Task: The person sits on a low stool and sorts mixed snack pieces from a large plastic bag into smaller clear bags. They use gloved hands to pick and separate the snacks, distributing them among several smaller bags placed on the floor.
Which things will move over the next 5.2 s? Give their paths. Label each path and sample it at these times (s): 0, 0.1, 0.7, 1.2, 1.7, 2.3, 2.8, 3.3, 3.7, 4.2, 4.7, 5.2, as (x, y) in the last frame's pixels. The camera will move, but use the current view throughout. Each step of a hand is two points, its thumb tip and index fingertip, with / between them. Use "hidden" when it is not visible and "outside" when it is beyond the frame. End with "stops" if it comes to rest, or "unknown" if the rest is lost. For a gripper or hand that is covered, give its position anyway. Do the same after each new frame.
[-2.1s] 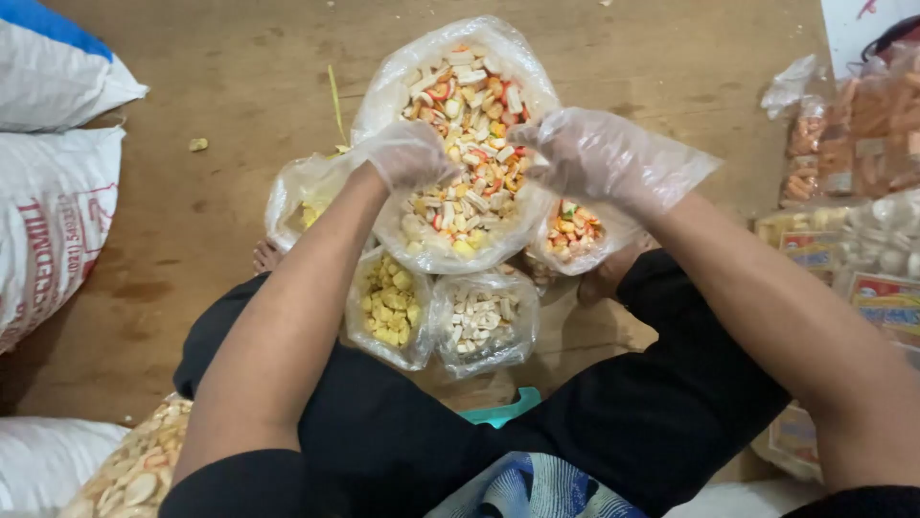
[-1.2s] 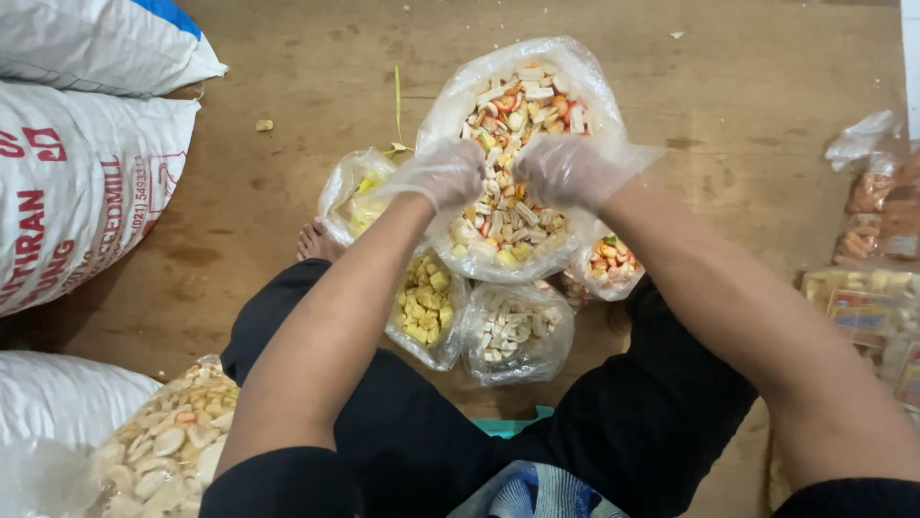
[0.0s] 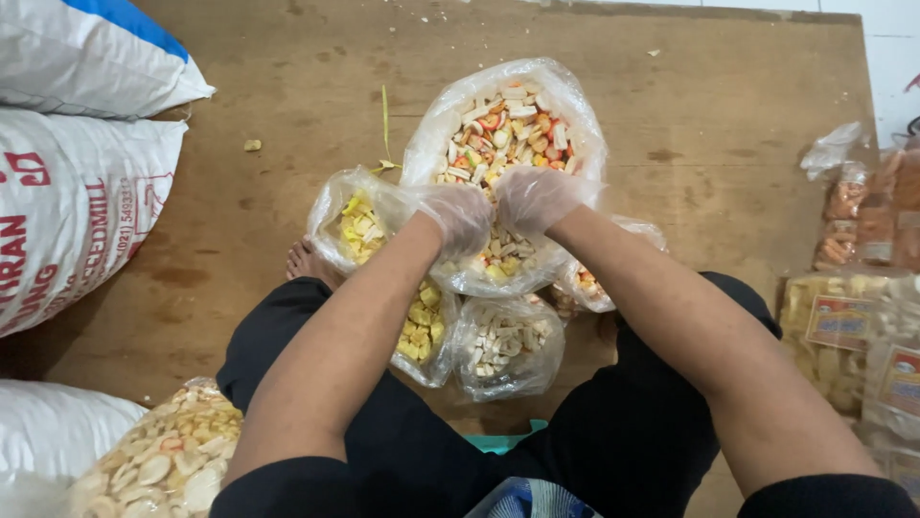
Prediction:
pale orange snack piece: hidden hidden hidden hidden hidden hidden hidden hidden hidden hidden (625, 122) (657, 223)
left hand: (468, 235)/(466, 236) (469, 230)/(466, 234) (474, 234)/(473, 224) (464, 207)/(460, 214) (460, 186)/(458, 201) (507, 189)/(498, 189) (505, 179)/(500, 195) (512, 179)/(504, 189) (511, 175)/(504, 183) (527, 158)/(503, 176) (498, 172)/(475, 190) (478, 187)/(465, 195)
right hand: (509, 202)/(519, 213) (507, 199)/(516, 209) (534, 192)/(537, 211) (610, 235)/(598, 227) (590, 221)/(580, 211) (524, 203)/(520, 188) (531, 186)/(536, 191) (529, 176)/(539, 188) (547, 153)/(540, 153) (539, 165)/(544, 159) (617, 135)/(614, 111) (647, 240)/(649, 226)

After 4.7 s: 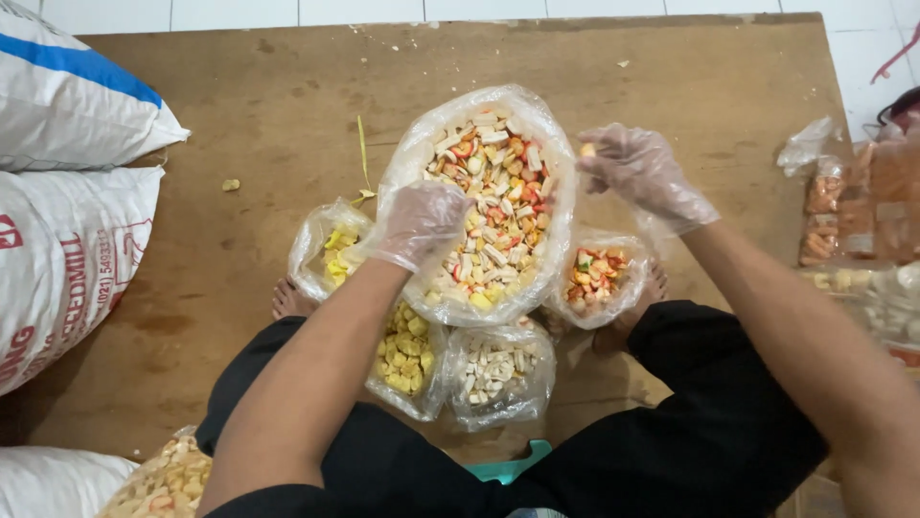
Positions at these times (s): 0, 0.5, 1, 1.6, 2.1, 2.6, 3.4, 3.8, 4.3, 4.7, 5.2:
pale orange snack piece: (588, 150) (629, 247) hidden hidden hidden hidden hidden hidden hidden hidden hidden
left hand: (468, 205)/(449, 223) (452, 219)/(440, 227) (490, 211)/(497, 200) (516, 214)/(511, 210) (502, 203)/(503, 209) (423, 151)/(417, 170) (469, 166)/(465, 152) (467, 158)/(459, 146) (461, 158)/(458, 165) (452, 213)/(440, 222) (447, 271)/(441, 261)
right hand: (581, 164)/(576, 140) (621, 265)/(622, 251) (608, 201)/(603, 186) (515, 228)/(531, 224) (506, 206)/(532, 213) (587, 269)/(621, 246) (499, 194)/(489, 167) (483, 181)/(494, 176) (503, 213)/(503, 208) (537, 233)/(529, 228) (611, 281)/(625, 276)

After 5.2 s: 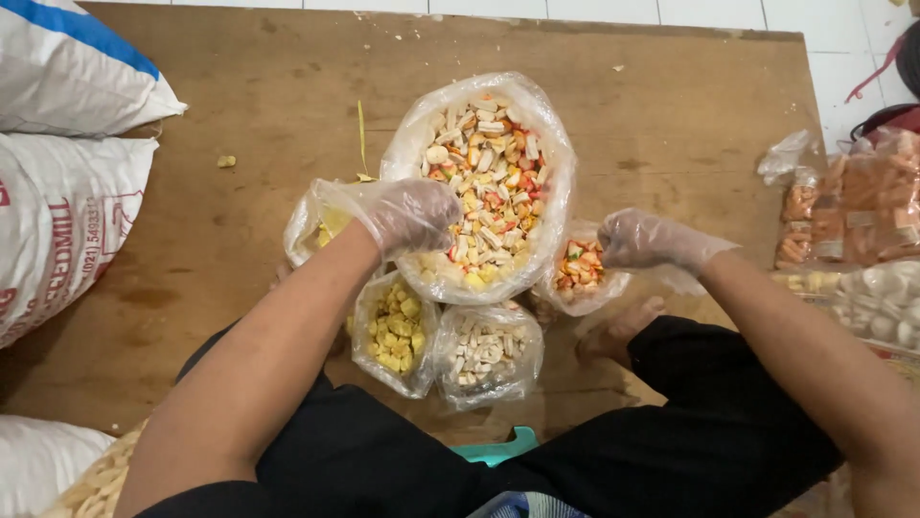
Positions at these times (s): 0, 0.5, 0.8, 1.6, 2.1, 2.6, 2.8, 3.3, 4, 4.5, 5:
red and white snack piece: hidden hidden hidden (490, 182) (502, 179) (541, 177) (573, 245) hidden hidden hidden hidden
left hand: (443, 248)/(438, 238) (458, 236)/(448, 231) (483, 233)/(465, 229) (501, 197)/(484, 175) (513, 192)/(499, 162) (511, 153)/(484, 137) (485, 182)/(488, 173) (458, 166)/(456, 174) (439, 178)/(439, 186) (452, 193)/(452, 199) (435, 203)/(447, 207)
right hand: (601, 263)/(614, 259) (617, 274)/(624, 271) (587, 261)/(604, 251) (495, 215)/(494, 192) (492, 212)/(503, 202) (528, 193)/(542, 207) (574, 257)/(588, 262) (576, 196)/(578, 187) (529, 126)/(533, 132) (506, 161)/(523, 151) (517, 164)/(534, 165)

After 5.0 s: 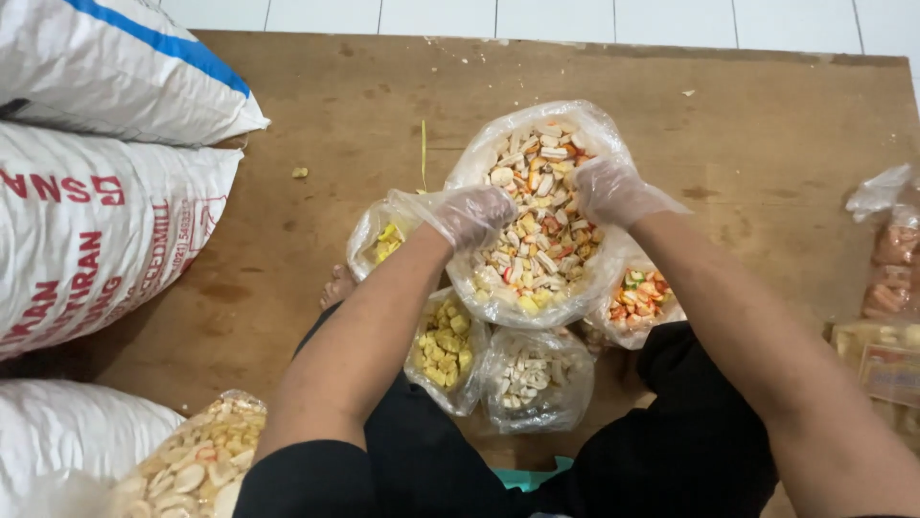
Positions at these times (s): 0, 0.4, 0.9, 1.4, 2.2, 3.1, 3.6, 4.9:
white snack piece: hidden (498, 214) (522, 339) hidden hidden hidden hidden hidden
left hand: (491, 223)/(502, 227) (503, 226)/(517, 212) (523, 359)/(528, 340) (551, 262)/(549, 264) (539, 204)/(532, 195) (557, 230)/(554, 215) (564, 251)/(558, 236) (503, 275)/(494, 273)
right hand: (576, 188)/(594, 189) (585, 197)/(591, 190) (577, 236)/(585, 218) (542, 238)/(553, 236) (533, 218)/(533, 240) (545, 319)/(537, 320) (575, 344)/(562, 343) (567, 224)/(577, 203)

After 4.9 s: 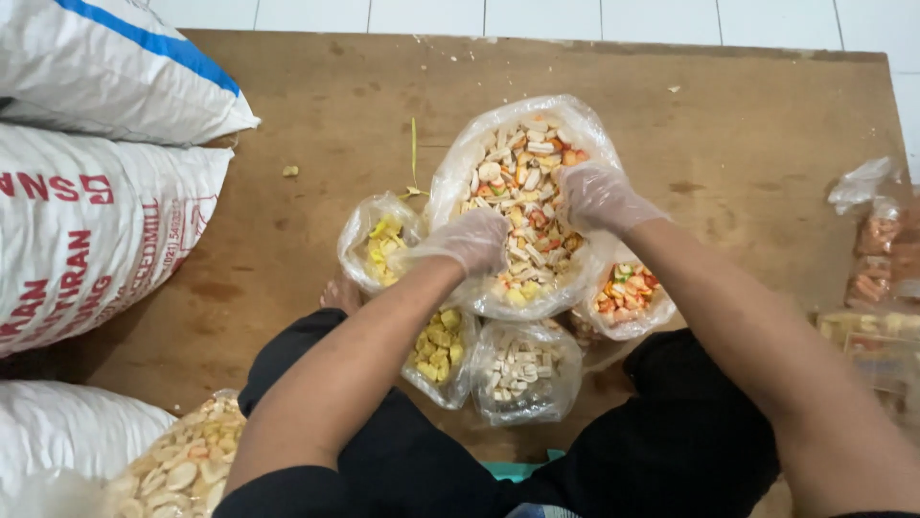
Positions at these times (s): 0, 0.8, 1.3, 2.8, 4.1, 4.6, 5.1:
left hand: (493, 268)/(484, 266) (528, 227)/(515, 205) (528, 244)/(518, 211) (505, 209)/(510, 214) (517, 204)/(513, 212) (535, 229)/(520, 230) (523, 218)/(510, 219)
right hand: (555, 218)/(565, 198) (499, 151)/(562, 154) (508, 171)/(559, 167) (557, 223)/(544, 196) (548, 250)/(554, 226) (547, 236)/(540, 215) (539, 232)/(533, 215)

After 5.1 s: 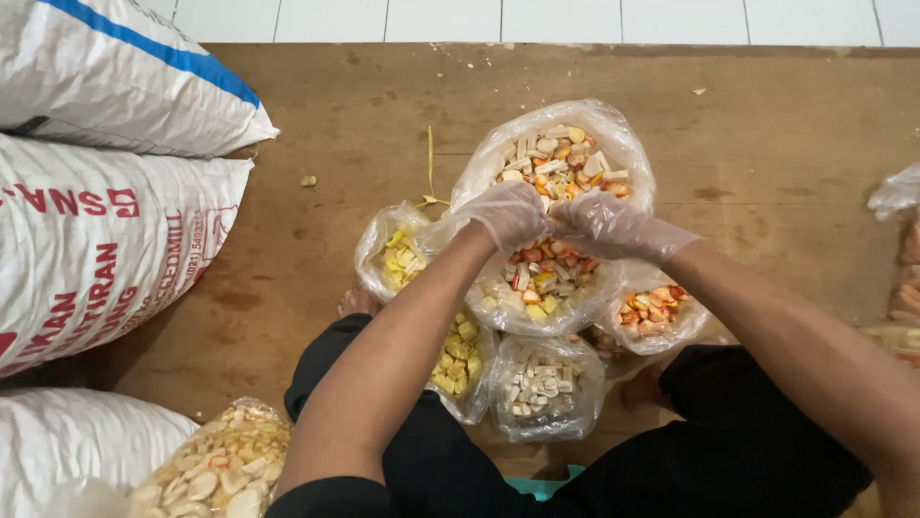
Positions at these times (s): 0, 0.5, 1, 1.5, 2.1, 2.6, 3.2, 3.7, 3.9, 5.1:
red and white snack piece: hidden hidden hidden hidden hidden hidden hidden (536, 239) (542, 233) (645, 257)
left hand: (538, 234)/(525, 234) (543, 229)/(526, 234) (570, 219)/(555, 215) (557, 219)/(547, 219) (472, 342)/(474, 326) (477, 365)/(485, 343) (522, 286)/(525, 279) (543, 262)/(536, 247) (553, 257)/(543, 244) (560, 212)/(565, 199)
right hand: (555, 248)/(549, 230) (552, 233)/(545, 227) (551, 212)/(562, 200) (548, 223)/(561, 221) (564, 218)/(558, 213) (526, 266)/(522, 224) (526, 263)/(531, 254) (544, 266)/(543, 257) (543, 260)/(550, 253) (652, 273)/(642, 274)

